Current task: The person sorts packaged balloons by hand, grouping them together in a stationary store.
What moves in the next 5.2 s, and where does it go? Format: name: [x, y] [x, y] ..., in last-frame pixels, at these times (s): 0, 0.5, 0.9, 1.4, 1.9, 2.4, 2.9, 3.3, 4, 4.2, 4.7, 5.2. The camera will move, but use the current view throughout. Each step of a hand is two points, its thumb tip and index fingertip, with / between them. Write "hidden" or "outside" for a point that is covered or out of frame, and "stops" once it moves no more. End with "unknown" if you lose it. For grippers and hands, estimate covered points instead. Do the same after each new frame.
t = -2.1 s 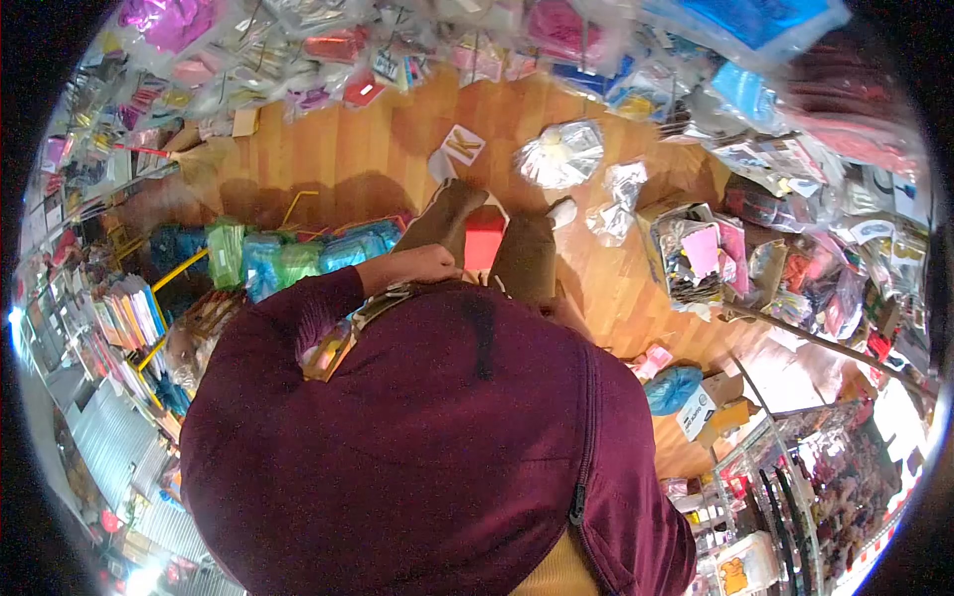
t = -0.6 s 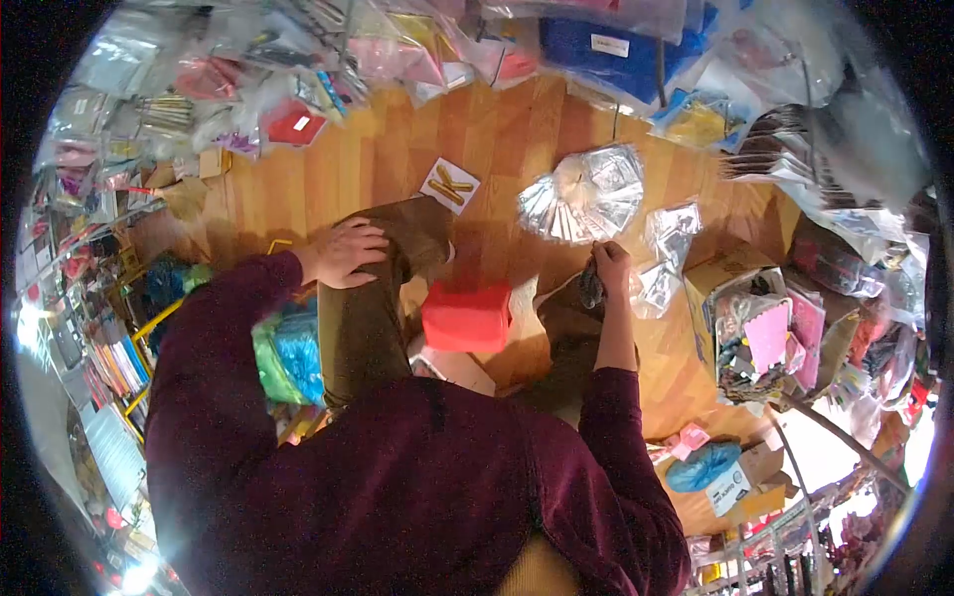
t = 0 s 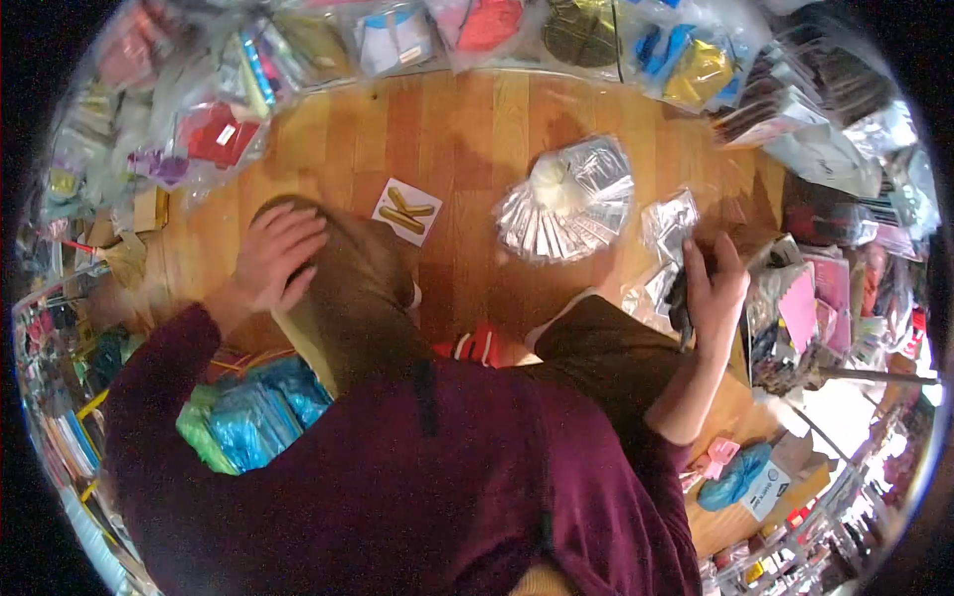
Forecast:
bundle of silver balloon packets on a metal hook: [565, 200] [565, 200] [565, 200] [565, 196] [552, 209] [560, 160] [546, 108] [533, 120] [595, 99] [569, 134] [622, 109] [671, 108]
gray knit cleaning cloth: [680, 302] [615, 301] [621, 323] [590, 239] [572, 204] [634, 262] [582, 240] [546, 241] [624, 213] [601, 240] [600, 240] [648, 258]
left hand: [307, 278]/[320, 245] [298, 305]/[293, 291] [312, 281]/[308, 265] [431, 202]/[448, 164] [431, 192]/[444, 152] [496, 137]/[504, 67] [538, 136]/[543, 71] [545, 105]/[546, 67] [586, 169]/[583, 58] [571, 136]/[572, 77] [573, 181]/[600, 123] [575, 255]/[620, 184]
right hand: [693, 244]/[699, 246] [634, 242]/[631, 251] [648, 262]/[637, 266] [590, 197]/[595, 200] [580, 164]/[575, 178] [725, 197]/[662, 195] [643, 128]/[603, 150] [538, 168]/[546, 156] [690, 127]/[666, 128] [620, 146]/[620, 150] [629, 173]/[637, 167] [746, 172]/[741, 156]

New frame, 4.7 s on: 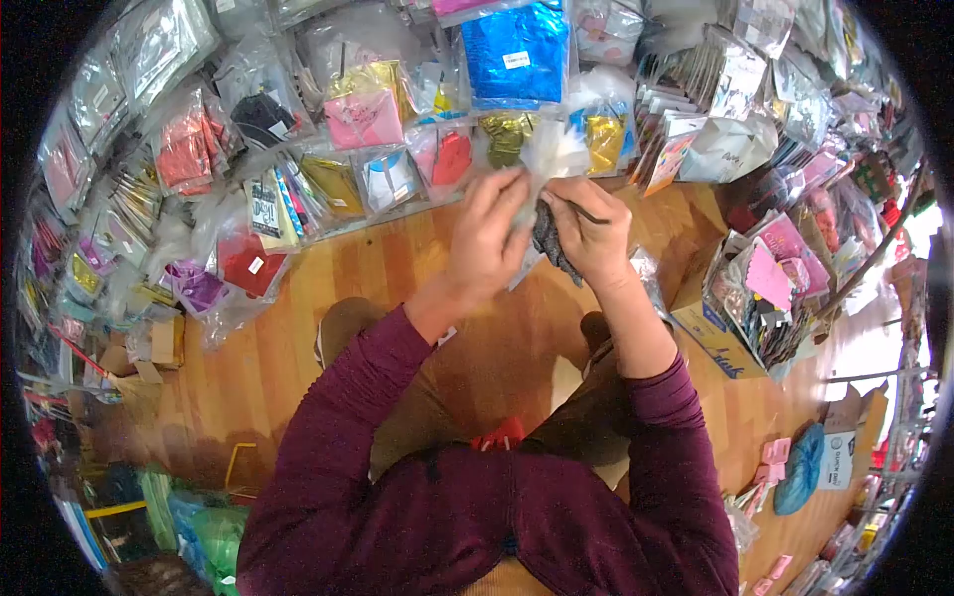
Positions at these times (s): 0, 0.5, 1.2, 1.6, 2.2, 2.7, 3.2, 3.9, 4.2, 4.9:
bundle of silver balloon packets on a metal hook: [546, 182] [551, 162] [510, 226] [515, 210] [560, 172] [509, 198] [499, 201] [486, 221] [491, 224] [498, 223]
gray knit cleaning cloth: [550, 238] [583, 240] [571, 255] [568, 269] [613, 247] [548, 256] [534, 249] [522, 264] [526, 266] [509, 268]
left hand: [525, 217]/[527, 178] [534, 232]/[535, 182] [504, 201]/[506, 185] [498, 208]/[491, 163] [495, 198]/[468, 154] [534, 237]/[503, 166] [538, 250]/[472, 158] [499, 207]/[491, 170] [500, 208]/[496, 175] [488, 206]/[489, 189]
right hand: [550, 196]/[551, 190] [605, 163]/[601, 159] [576, 193]/[568, 183] [559, 188]/[546, 190] [630, 161]/[604, 150] [553, 175]/[543, 181] [525, 182]/[523, 182] [512, 208]/[503, 199] [510, 206]/[511, 205] [488, 222]/[492, 205]

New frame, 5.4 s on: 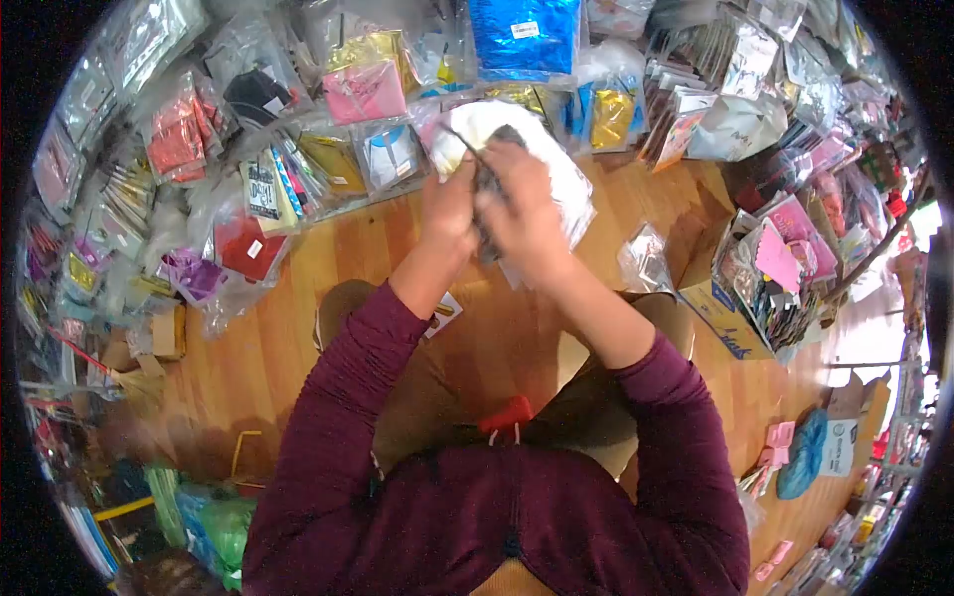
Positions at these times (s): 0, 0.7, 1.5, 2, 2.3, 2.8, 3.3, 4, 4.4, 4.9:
bundle of silver balloon packets on a metal hook: [519, 176] [493, 143] [508, 186] [518, 210] [485, 156] [472, 153] [480, 151] [472, 159] [493, 155] [453, 191]
gray knit cleaning cloth: [492, 186] [516, 200] [546, 218] [548, 190] [643, 173] [581, 201] [607, 189] [564, 217] [555, 338] [473, 157]
left hand: [474, 155]/[478, 144] [436, 131]/[458, 115] [492, 162]/[490, 147] [501, 174]/[499, 165] [398, 120]/[426, 114] [376, 123]/[408, 111] [385, 120]/[415, 109] [424, 129]/[418, 117] [422, 124]/[458, 110] [414, 127]/[462, 108]
right hand: [491, 191]/[495, 154] [545, 158]/[540, 147] [528, 169]/[530, 147] [525, 176]/[530, 155] [677, 132]/[657, 128] [583, 144]/[572, 156] [617, 140]/[607, 147] [549, 169]/[554, 157] [580, 362]/[499, 309] [451, 189]/[437, 157]

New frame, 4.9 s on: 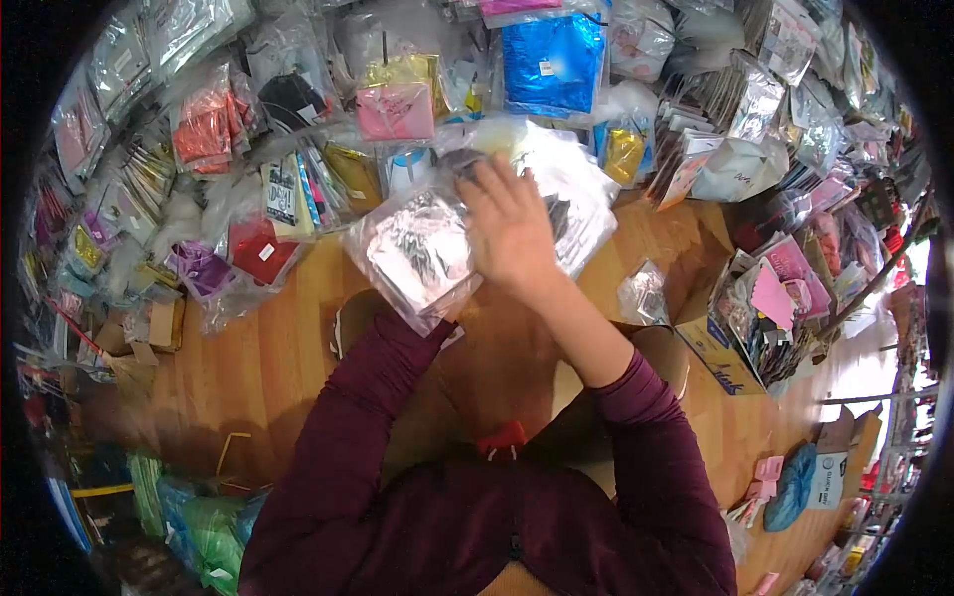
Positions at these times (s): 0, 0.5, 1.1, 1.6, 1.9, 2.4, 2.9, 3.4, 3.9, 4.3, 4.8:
bundle of silver balloon packets on a metal hook: [477, 216] [483, 203] [473, 211] [480, 216] [491, 232] [448, 206] [462, 230] [514, 221] [511, 255] [475, 223] [487, 212]
gray knit cleaning cloth: [499, 186] [538, 204] [580, 224] [506, 272] [528, 219] [516, 257] [545, 187] [553, 273] [558, 255] [624, 217] [592, 249]
left hand: [445, 152]/[490, 139] [381, 242]/[426, 223] [412, 225]/[448, 205] [427, 232]/[448, 211] [456, 230]/[470, 209] [420, 211]/[432, 190] [469, 208]/[469, 189] [479, 166]/[473, 148] [488, 196]/[508, 209] [442, 167]/[464, 176] [441, 155]/[469, 167]
right hand: [476, 214]/[466, 183] [635, 165]/[624, 157] [572, 187]/[579, 177] [488, 260]/[476, 235] [478, 208]/[477, 173] [535, 213]/[525, 209] [510, 196]/[521, 157] [553, 189]/[543, 179] [492, 260]/[495, 223] [670, 187]/[656, 175] [589, 198]/[592, 203]

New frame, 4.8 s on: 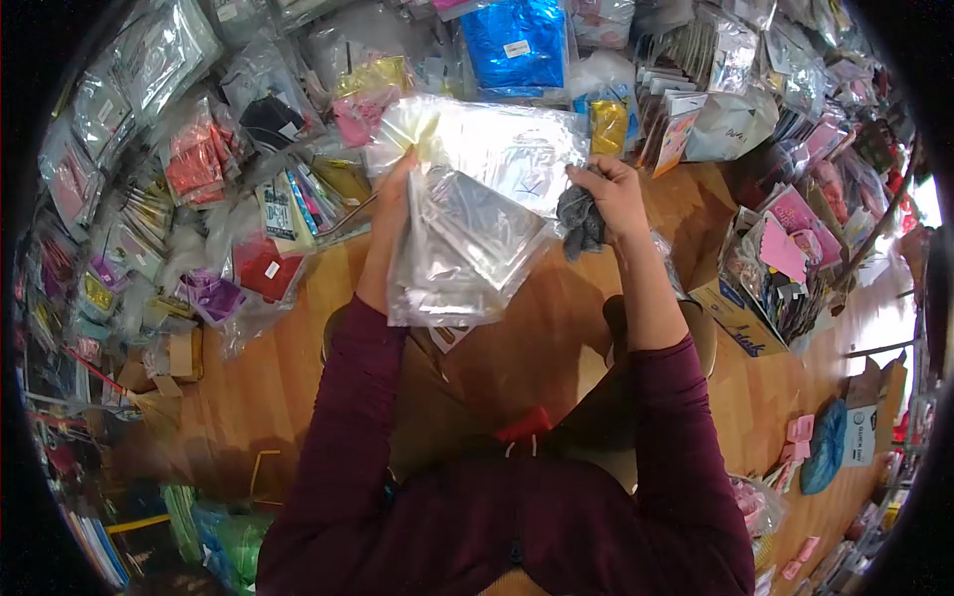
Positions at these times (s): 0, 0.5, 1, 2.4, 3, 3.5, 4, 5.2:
bundle of silver balloon packets on a metal hook: [470, 197] [453, 205] [489, 223] [445, 221] [451, 196] [464, 215] [448, 213] [435, 221]
gray knit cleaning cloth: [581, 219] [565, 308] [490, 180] [568, 278] [476, 242] [533, 206] [657, 164] [553, 244]
left hand: [414, 148]/[445, 156] [421, 144]/[461, 139] [441, 161]/[483, 156] [430, 149]/[465, 140] [400, 199]/[449, 183] [428, 199]/[459, 180] [416, 115]/[459, 99] unknown
right hand: [571, 169]/[574, 173] [545, 317]/[521, 297] [471, 225]/[457, 177] [566, 250]/[557, 229] [468, 284]/[439, 242] [545, 188]/[542, 153] [681, 131]/[661, 102] [532, 233]/[521, 212]

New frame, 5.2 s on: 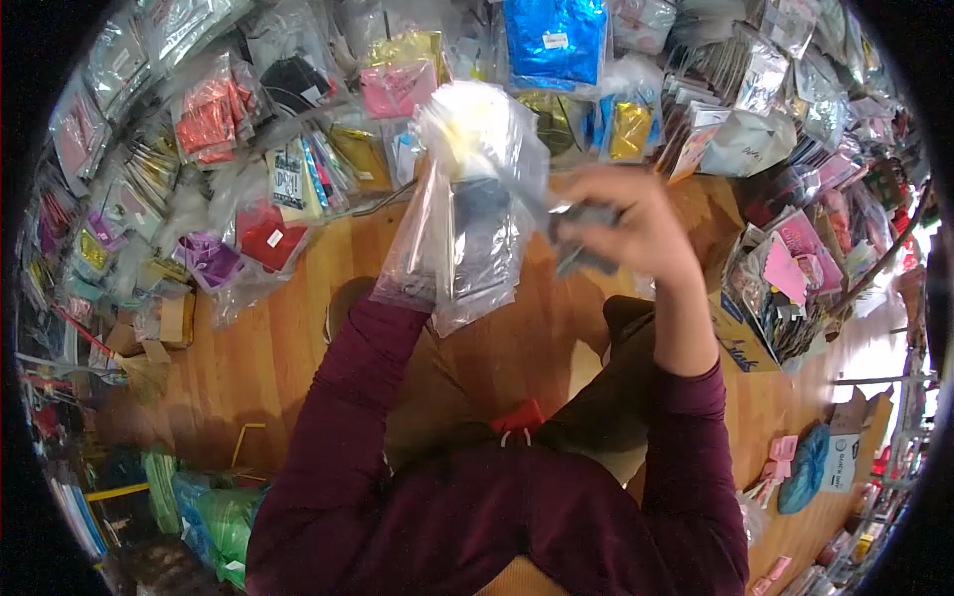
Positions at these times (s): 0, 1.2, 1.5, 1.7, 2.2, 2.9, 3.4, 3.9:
bundle of silver balloon packets on a metal hook: [468, 201] [480, 196] [466, 193] [475, 195] [487, 190] [479, 193] [483, 191] hidden
gray knit cleaning cloth: [586, 238] [615, 191] [597, 220] [604, 224] [634, 191] [593, 208] [599, 198] [626, 281]
right hand: [565, 226]/[557, 203] [631, 147]/[621, 141] [601, 157]/[588, 163] [586, 171]/[583, 171] [631, 160]/[636, 157] [581, 180]/[588, 141] [595, 184]/[603, 163] [624, 262]/[601, 220]

